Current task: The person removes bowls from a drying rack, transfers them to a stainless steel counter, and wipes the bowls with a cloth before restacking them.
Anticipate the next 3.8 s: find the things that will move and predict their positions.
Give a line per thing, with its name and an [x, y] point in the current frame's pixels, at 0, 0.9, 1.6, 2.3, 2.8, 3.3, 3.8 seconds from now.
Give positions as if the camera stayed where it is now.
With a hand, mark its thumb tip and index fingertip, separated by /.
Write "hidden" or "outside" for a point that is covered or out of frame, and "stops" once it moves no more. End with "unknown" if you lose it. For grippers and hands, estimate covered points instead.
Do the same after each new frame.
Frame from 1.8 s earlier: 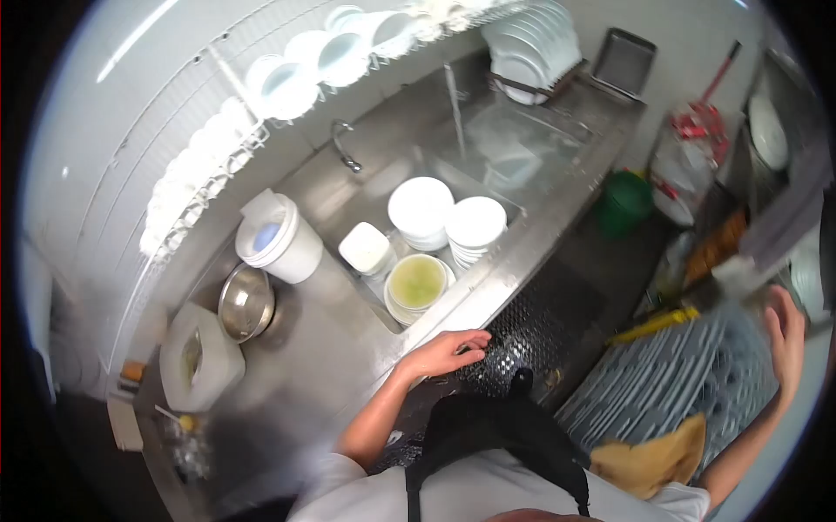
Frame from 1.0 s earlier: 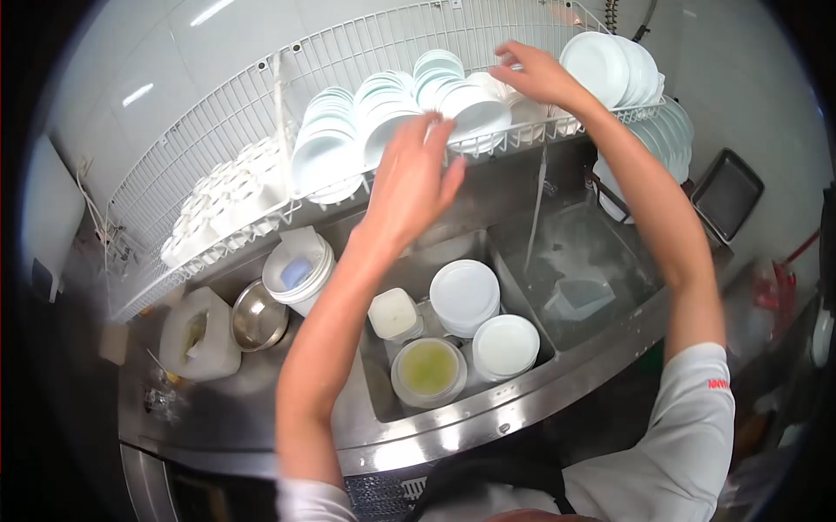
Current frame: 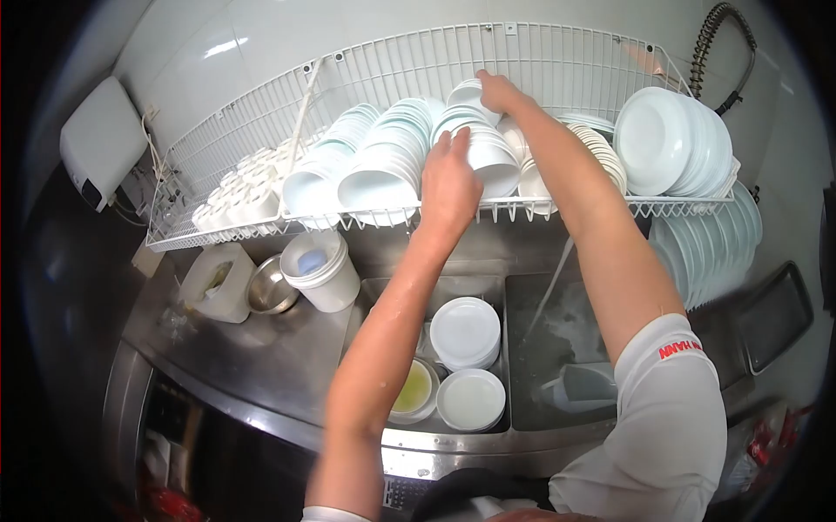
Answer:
short stack of small white bowls: [491, 163] [455, 285] [440, 395] [448, 376] [454, 381] [442, 351] [409, 353]
tall stack of small pale bowls: [460, 121] [460, 121] [459, 160] [461, 152] [458, 146] [459, 133] [485, 73]
medium stack of small pale bowls: [470, 97] hidden hidden hidden hidden hidden [438, 157]
left hand: [462, 170]/[463, 132] [435, 291]/[419, 261] [424, 394]/[428, 382] [423, 378]/[432, 362] [430, 384]/[438, 367] [425, 358]/[435, 341] [388, 365]/[400, 341]
right hand: [486, 96]/[480, 72] [493, 273]/[487, 225] [466, 157]/[450, 117] [452, 154]/[446, 126] [454, 150]/[443, 131] [455, 129]/[457, 127] [518, 77]/[475, 66]

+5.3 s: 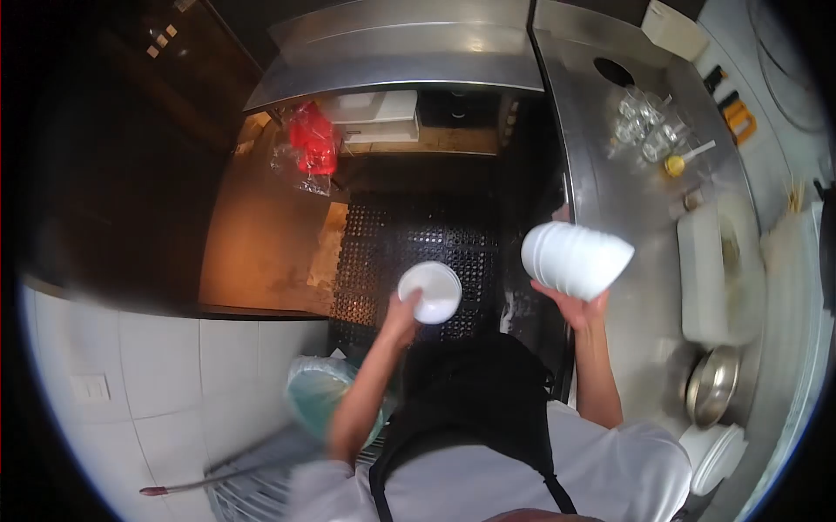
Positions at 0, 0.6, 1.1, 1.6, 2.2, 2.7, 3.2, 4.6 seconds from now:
short stack of small white bowls: [430, 292] [391, 62] [405, 39] [411, 38] [404, 33] hidden hidden hidden
tall stack of small pale bowls: [576, 260] [472, 41] [456, 23] [448, 21] [427, 8] stops
left hand: [419, 290]/[420, 283] [380, 61]/[383, 58] [395, 32]/[393, 32] [439, 12]/[436, 18] [395, 28]/[393, 32] [468, 3]/[478, 8] [509, 384]/[520, 390] outside
right hand: [605, 266]/[572, 243] [469, 32]/[470, 39] [455, 17]/[465, 24] [455, 1]/[461, 7] [454, 27]/[461, 38] [487, 186]/[488, 187] [433, 437]/[436, 433] unknown

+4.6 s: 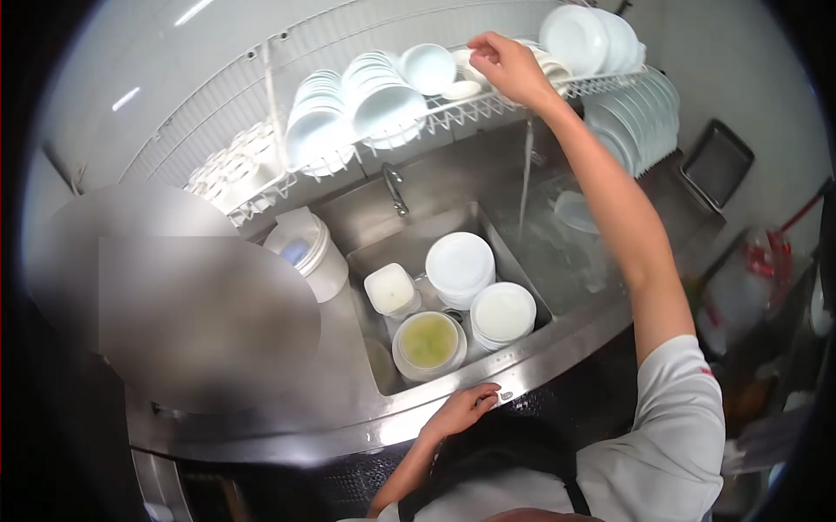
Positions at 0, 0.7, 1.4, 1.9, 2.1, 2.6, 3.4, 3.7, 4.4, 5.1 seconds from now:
medium stack of small pale bowls: [427, 68] [417, 67] [501, 163] [339, 497] [313, 517] outside [162, 499] [156, 494] hidden hidden
left hand: [497, 400]/[499, 389] [488, 379]/[485, 372] [445, 395]/[433, 374] [338, 511]/[325, 507] outside/[309, 521] outside [163, 504]/[164, 502] [162, 500]/[161, 499] [195, 437]/[195, 430] [323, 337]/[328, 327]
right hand: [475, 60]/[474, 45] [421, 57]/[412, 51] [506, 168]/[476, 153] [330, 498]/[319, 488] [303, 517]/[290, 502] [209, 502]/[209, 498] [266, 509]/[267, 508] outside outside [511, 427]/[514, 416]

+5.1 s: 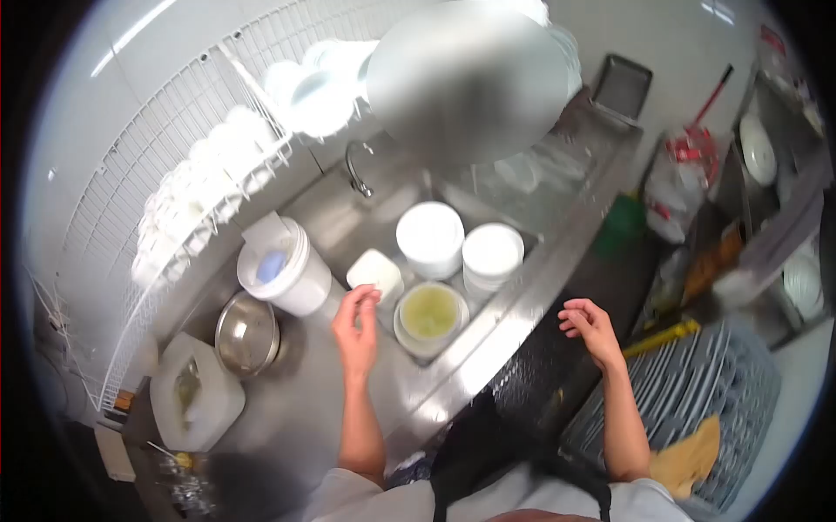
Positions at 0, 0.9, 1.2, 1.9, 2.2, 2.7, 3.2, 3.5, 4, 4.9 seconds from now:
long stack of large pale bowls: hidden [360, 69] [359, 71] [372, 65] [369, 70] [373, 66] stops
left hand: [370, 297]/[370, 286] [369, 59]/[352, 44] [377, 56]/[357, 38] [387, 53]/[363, 45] [388, 54]/[358, 44] [386, 58]/[349, 47] [383, 58]/[351, 46] [386, 59]/[358, 49] [386, 61]/[357, 54] [384, 67]/[353, 64]
right hand: [574, 308]/[569, 302] [316, 36]/[320, 51] [297, 56]/[298, 58] [319, 62]/[313, 56] [311, 66]/[309, 67] [321, 48]/[326, 57] [326, 34]/[326, 49] [336, 36]/[343, 36] [332, 32]/[342, 33] [320, 61]/[307, 61]

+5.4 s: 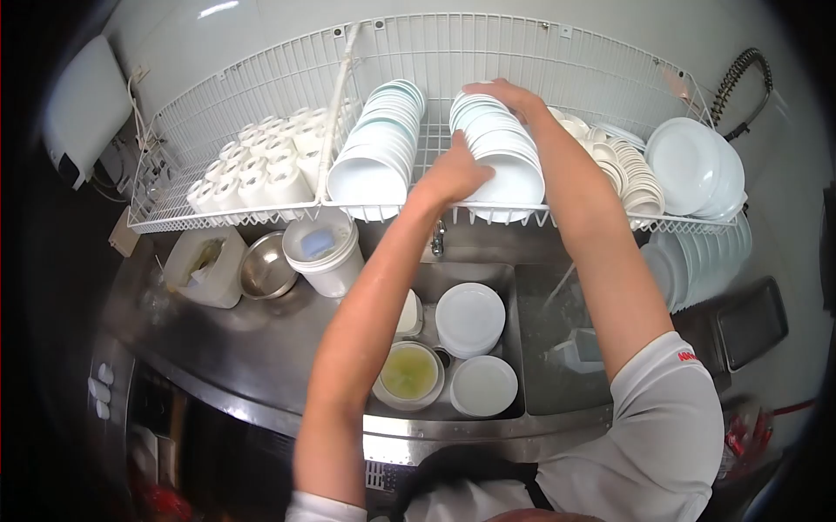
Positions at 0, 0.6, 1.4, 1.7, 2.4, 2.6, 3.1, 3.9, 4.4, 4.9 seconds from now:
long stack of large pale bowls: [496, 151] [499, 143] [477, 143] [482, 122] [503, 80] [410, 164] [189, 447] [130, 429] [111, 446] [109, 449]
left hand: [491, 173]/[457, 135] [493, 160]/[460, 141] [476, 157]/[452, 147] [487, 142]/[451, 141] [532, 146]/[447, 79] [474, 248]/[348, 193] [234, 479]/[188, 464] [138, 436]/[131, 436] [108, 448]/[107, 449] [104, 455]/[109, 456]
right hand: [464, 90]/[482, 94] [480, 83]/[481, 94] [452, 89]/[454, 95] [474, 64]/[444, 83] unknown

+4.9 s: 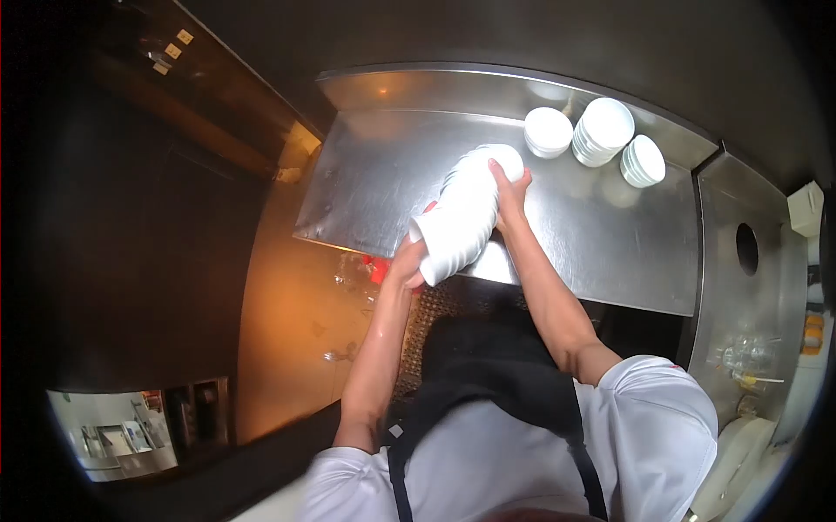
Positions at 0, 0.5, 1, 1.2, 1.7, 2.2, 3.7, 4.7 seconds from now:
long stack of large pale bowls: [465, 211] [441, 161] [443, 152] [430, 143] [405, 167] [400, 189] [392, 188] [396, 155]
short stack of large pale bowls: hidden hidden hidden hidden [458, 115] [465, 118] [472, 99] [473, 101]
left hand: [439, 228]/[440, 207] [410, 164]/[430, 167] [404, 158]/[427, 162] [397, 146]/[420, 150] [399, 150]/[422, 153] [391, 174]/[409, 177] [375, 177]/[392, 179] [384, 138]/[395, 146]
right hand: [490, 163]/[519, 168] [465, 120]/[512, 131] [466, 120]/[521, 118] [451, 135]/[495, 103] [472, 130]/[493, 96] [475, 116]/[499, 97] [492, 92]/[504, 99] [407, 179]/[437, 142]

